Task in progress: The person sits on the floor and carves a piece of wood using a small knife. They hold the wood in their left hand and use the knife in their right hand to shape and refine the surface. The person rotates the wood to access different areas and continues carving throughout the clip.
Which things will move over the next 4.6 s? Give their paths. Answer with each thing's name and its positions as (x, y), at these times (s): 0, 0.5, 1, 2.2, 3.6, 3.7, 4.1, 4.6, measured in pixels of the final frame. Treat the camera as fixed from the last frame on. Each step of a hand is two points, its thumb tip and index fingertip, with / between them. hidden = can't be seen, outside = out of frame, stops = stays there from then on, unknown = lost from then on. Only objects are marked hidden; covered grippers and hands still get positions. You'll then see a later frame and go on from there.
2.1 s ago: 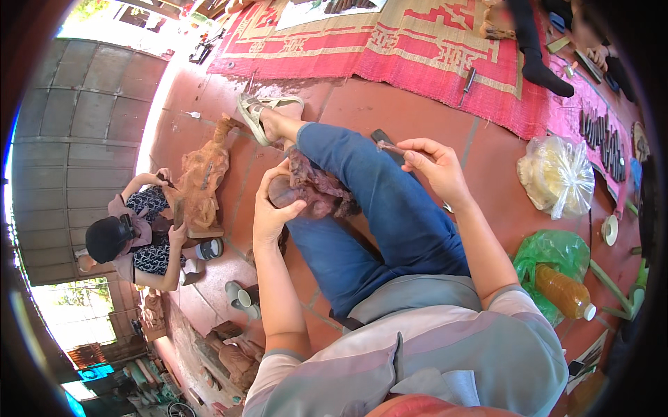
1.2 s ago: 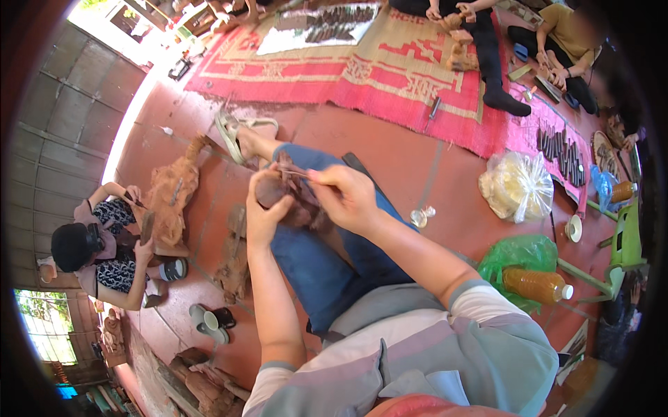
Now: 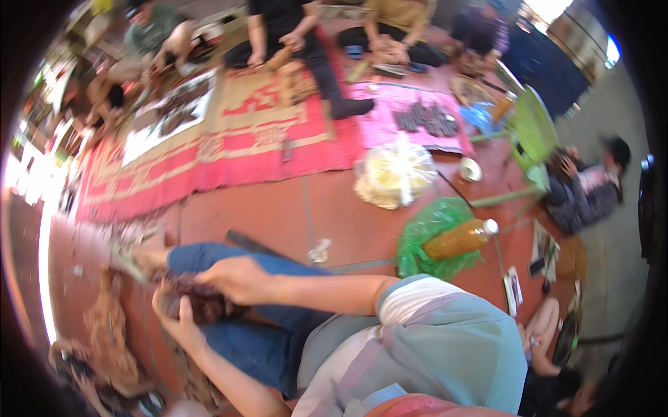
dark reddish carved wooden figurine: (200, 302) (197, 295) (191, 296) (188, 298) (191, 281) (191, 284) (191, 286) (194, 299)
small thin carving tool: (188, 279) (165, 249) (160, 275) (163, 275) (181, 259) (169, 262) (171, 259) (261, 244)
left hand: (182, 296)/(162, 283) (170, 284)/(155, 285) (168, 284)/(139, 273) (168, 286)/(144, 272) (183, 276)/(157, 263) (183, 278)/(157, 265) (184, 278)/(156, 268) (184, 337)/(179, 330)
right hand: (211, 282)/(201, 278) (189, 260)/(176, 251) (185, 276)/(167, 275) (192, 281)/(175, 278) (206, 256)/(185, 256) (197, 259)/(173, 260) (204, 256)/(176, 258) (278, 247)/(267, 242)

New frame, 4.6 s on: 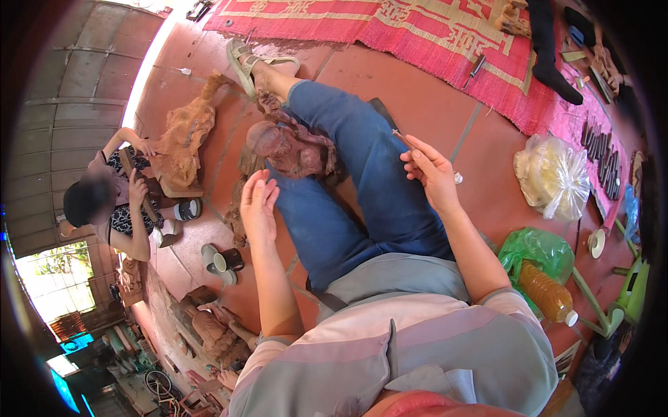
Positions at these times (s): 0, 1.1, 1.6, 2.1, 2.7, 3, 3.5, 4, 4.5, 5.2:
dark reddish carved wooden figurine: (292, 148) (305, 137) (310, 134) (310, 136) (303, 142) (280, 177) (279, 186) (286, 186) (289, 178) (284, 178)
small thin carving tool: (400, 137) (343, 147) (335, 130) (323, 137) (337, 119) (308, 145) (281, 199) (299, 203) hidden hidden
left hand: (259, 181)/(257, 170) (311, 164)/(284, 138) (334, 164)/(272, 147) (332, 164)/(283, 142) (282, 114)/(256, 111) (234, 187)/(223, 192) (235, 211)/(236, 196) (241, 213)/(246, 196) (238, 210)/(236, 194) (236, 205)/(238, 191)
right hand: (415, 151)/(407, 138) (365, 147)/(351, 138) (346, 127)/(339, 126) (340, 131)/(334, 127) (351, 123)/(345, 117) (324, 154)/(319, 145) (298, 208)/(290, 200) (307, 203)/(298, 198) (294, 209)/(296, 204) (300, 213)/(302, 208)

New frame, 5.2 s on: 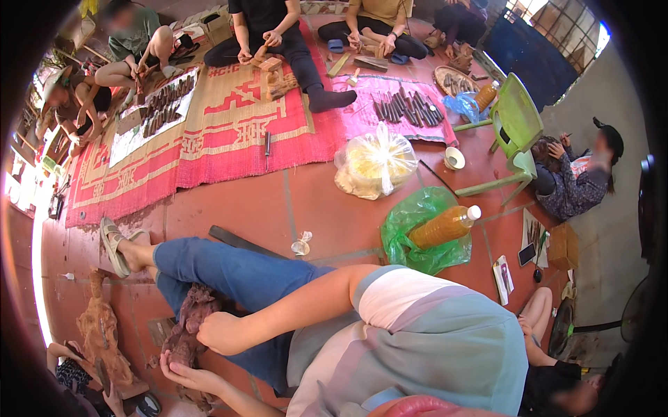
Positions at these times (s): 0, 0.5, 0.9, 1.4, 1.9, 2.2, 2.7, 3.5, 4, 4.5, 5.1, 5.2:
dark reddish carved wooden figurine: (188, 327) (191, 323) (191, 327) (188, 323) (181, 331) (176, 334) (176, 341) (179, 337) (175, 341) (174, 349) stops
small thin carving tool: hidden hidden hidden hidden (193, 335) (193, 332) (182, 331) (188, 331) (170, 323) (173, 325) stops
left hand: (167, 365)/(162, 355) (160, 363)/(161, 349) (153, 371)/(162, 353) (152, 367)/(161, 354) (150, 349)/(133, 349) (145, 338)/(138, 337) (148, 343)/(142, 339) (147, 343)/(141, 341) (144, 346)/(136, 340) (157, 351)/(135, 349) (161, 348)/(139, 346) (161, 348)/(138, 345)
right hand: (217, 345)/(215, 341) (209, 347)/(205, 342) (217, 347)/(212, 342) (208, 346)/(202, 339) (203, 336)/(195, 332) (201, 332)/(199, 331) (195, 332)/(192, 329) (202, 333)/(199, 333) (179, 316)/(174, 319) (190, 328)/(187, 331) (194, 328)/(193, 330) (184, 324)/(182, 325)

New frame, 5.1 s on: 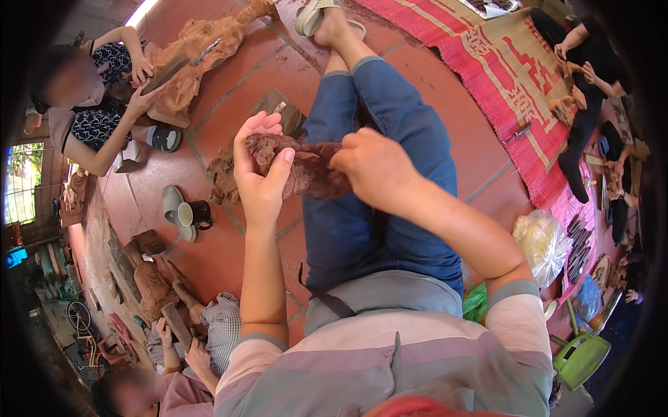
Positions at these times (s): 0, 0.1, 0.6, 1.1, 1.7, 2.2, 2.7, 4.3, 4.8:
dark reddish carved wooden figurine: (305, 167) (309, 166) (305, 168) (319, 165) (316, 168) (314, 171) (328, 168) (362, 108) (368, 105)
small thin carving tool: (335, 150) (335, 151) (376, 156) (409, 161) (353, 147) (326, 155) (429, 154) (425, 115) (442, 83)
left hand: (288, 147)/(261, 113) (288, 146)/(260, 112) (290, 146)/(260, 116) (312, 197)/(316, 164) (279, 182)/(262, 154) (291, 172)/(276, 151) (300, 182)/(271, 155) (360, 91)/(337, 65) (369, 97)/(347, 67)
right hand: (346, 171)/(341, 170) (348, 159)/(342, 156) (340, 169)/(336, 167) (422, 172)/(416, 160) (372, 160)/(367, 149) (346, 160)/(342, 157) (442, 160)/(439, 156) (439, 126)/(434, 117) (442, 80)/(441, 77)

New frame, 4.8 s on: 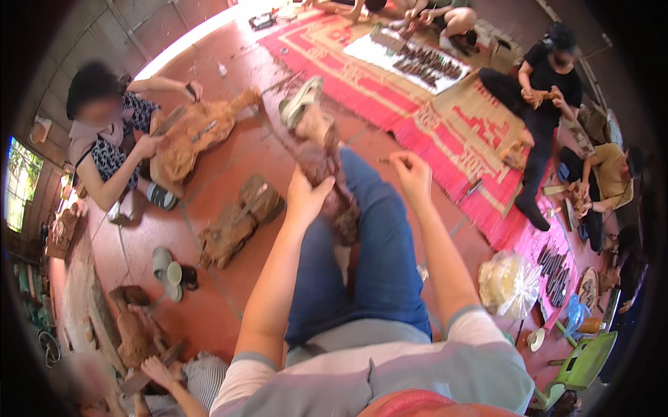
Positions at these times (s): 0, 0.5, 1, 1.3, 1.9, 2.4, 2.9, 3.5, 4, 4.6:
dark reddish carved wooden figurine: (328, 186) (329, 188) (356, 210) (360, 210) (366, 208) (367, 207) (360, 203) (356, 208) stops
small thin carving tool: (384, 161) (393, 182) (429, 218) (433, 234) (438, 259) (402, 230) (420, 195) (432, 218) (409, 198) (426, 250)
left hand: (328, 179)/(312, 156) (328, 180)/(313, 160) (355, 210)/(351, 179) (355, 206)/(349, 181) (372, 202)/(361, 171) (360, 218)/(347, 187) (352, 215)/(342, 186) (376, 258)/(361, 225) (378, 258)/(387, 247) (263, 221)/(262, 218)
right hand: (384, 158)/(384, 156) (401, 182)/(399, 181) (437, 223)/(436, 220) (442, 239)/(442, 235) (443, 267)/(445, 259) (404, 239)/(407, 234) (415, 200)/(418, 200) (437, 224)/(440, 219) (405, 205)/(409, 200) (425, 249)/(426, 245)

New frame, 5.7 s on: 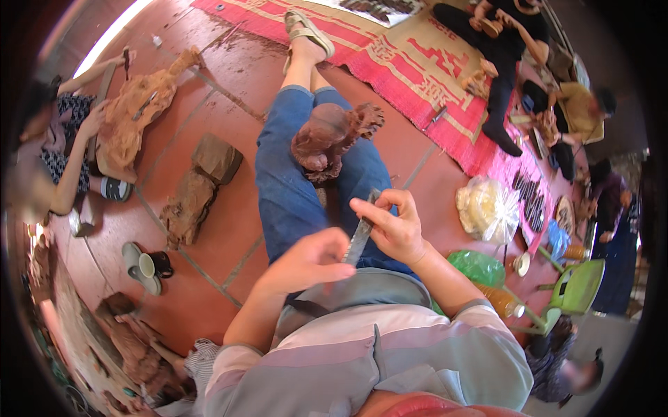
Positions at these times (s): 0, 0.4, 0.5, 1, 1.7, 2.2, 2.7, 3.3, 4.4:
dark reddish carved wooden figurine: (329, 138) (329, 138) (329, 138) (341, 126) stops
long flat metal blade: (361, 231) (466, 142) (462, 124) (363, 66) (322, 87) (326, 86) (330, 87) stops
left hand: (348, 266)/(340, 254) (359, 192)/(364, 182) (329, 169)/(333, 159) (326, 99)/(331, 85) (330, 99)/(331, 94) stops
right hand: (375, 214)/(362, 201) (450, 126)/(454, 118) (451, 113)/(448, 106) (376, 79)/(373, 69) (359, 103)/(360, 101) (360, 100)/(362, 98) (360, 105)/(358, 102) (359, 105)/(360, 102) (362, 107)/(362, 104)

